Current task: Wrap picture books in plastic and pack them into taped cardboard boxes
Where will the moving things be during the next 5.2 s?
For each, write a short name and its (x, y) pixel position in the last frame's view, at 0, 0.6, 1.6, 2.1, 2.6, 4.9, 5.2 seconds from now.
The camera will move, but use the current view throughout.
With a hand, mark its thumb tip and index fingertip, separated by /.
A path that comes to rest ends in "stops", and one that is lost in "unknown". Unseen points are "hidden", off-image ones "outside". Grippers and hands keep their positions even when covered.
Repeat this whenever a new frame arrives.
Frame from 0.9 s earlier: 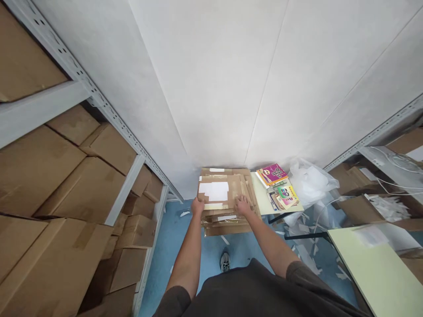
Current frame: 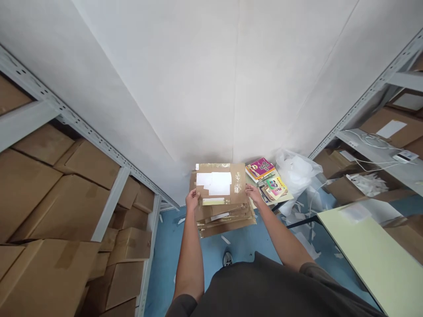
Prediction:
small cardboard box with white label: (221, 185) (300, 184) (420, 235) (373, 229) (421, 253) (411, 248) (409, 247)
left hand: (200, 192)/(199, 189) (280, 182)/(275, 177) (383, 209)/(379, 206) (367, 214)/(364, 209) outside/(421, 228) (396, 234)/(396, 227) (397, 230)/(392, 227)
right hand: (245, 190)/(243, 185) (342, 207)/(339, 199) outside (385, 257)/(387, 257) outside/(420, 257) unknown

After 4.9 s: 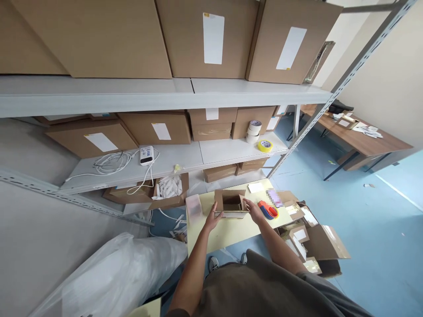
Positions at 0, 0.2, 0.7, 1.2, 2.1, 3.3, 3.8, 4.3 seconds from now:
small cardboard box with white label: (231, 204) (231, 205) (231, 207) (229, 211) (229, 209) (234, 207) (234, 209) (237, 211)
orange and blue tape dispenser: (268, 210) (268, 210) (268, 210) (268, 210) (268, 210) (256, 195) (242, 202) (242, 203)
left hand: (223, 212)/(218, 202) (220, 208)/(217, 203) (221, 208)/(218, 193) (219, 213)/(219, 202) (219, 202)/(213, 200) (225, 202)/(219, 205) (224, 203)/(219, 202) (231, 192)/(232, 196)

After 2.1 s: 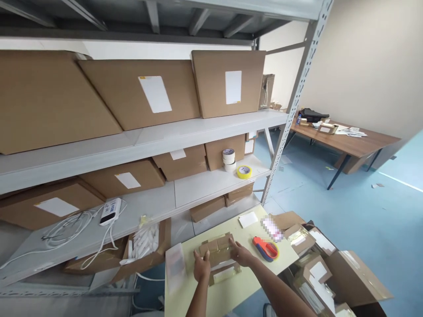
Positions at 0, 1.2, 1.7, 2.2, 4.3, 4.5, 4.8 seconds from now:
small cardboard box with white label: (219, 258) (226, 254) (226, 257) (225, 263) (227, 261) stops
orange and blue tape dispenser: (266, 249) (249, 232) (230, 248) (229, 251) hidden (228, 245) (225, 243)
left hand: (205, 251)/(199, 249) (213, 248)/(208, 253) (212, 252)/(207, 250) (215, 237)/(219, 241) (216, 239)/(216, 239) (213, 241)/(212, 243) (208, 244)/(209, 247)

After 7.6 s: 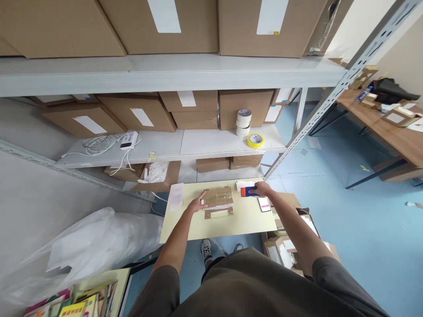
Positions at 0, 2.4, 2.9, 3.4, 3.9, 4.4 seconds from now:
small cardboard box with white label: (217, 202) (212, 197) (211, 196) (214, 196) (210, 198) (215, 200)
orange and blue tape dispenser: (249, 190) (248, 210) stops
left hand: (207, 207)/(205, 191) (205, 202)/(201, 198) (202, 199)/(199, 192) (207, 212)/(201, 197) (209, 204)/(210, 201) (209, 211)/(201, 193)
right hand: (249, 192)/(255, 190) (224, 205)/(227, 198) (227, 200)/(230, 191) (230, 216)/(232, 200) (217, 200)/(213, 193) (224, 214)/(228, 192)

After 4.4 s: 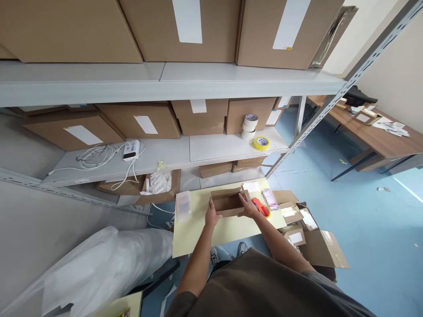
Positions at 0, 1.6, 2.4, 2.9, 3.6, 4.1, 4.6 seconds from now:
small plastic-wrapped book packet: (183, 204) (183, 204) (186, 204) (187, 207) (196, 201) (227, 196) (229, 202)
left hand: (223, 216)/(212, 198) (225, 219)/(216, 201) (187, 212)/(183, 207) (178, 213)/(179, 210) (189, 204)/(187, 200) (229, 199)/(229, 202) (214, 211)/(211, 210)
right hand: (239, 217)/(239, 194) (238, 206)/(239, 190) (195, 210)/(194, 200) (185, 218)/(187, 208) (203, 197)/(201, 193) (232, 189)/(227, 186) (240, 191)/(236, 183)

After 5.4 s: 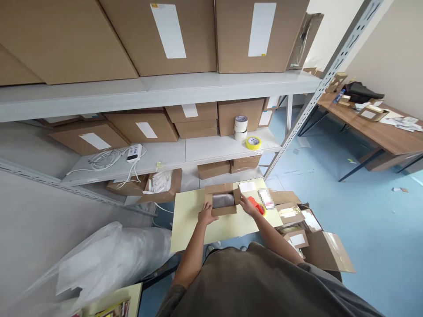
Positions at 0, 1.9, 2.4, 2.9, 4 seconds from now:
small cardboard box with white label: (223, 201) (229, 204) (230, 204) hidden (228, 208)
orange and blue tape dispenser: (256, 206) (254, 203) (255, 205) (240, 194) (231, 203)
left hand: (218, 219)/(215, 205) (218, 201)/(213, 196) (220, 201)/(214, 197) unknown

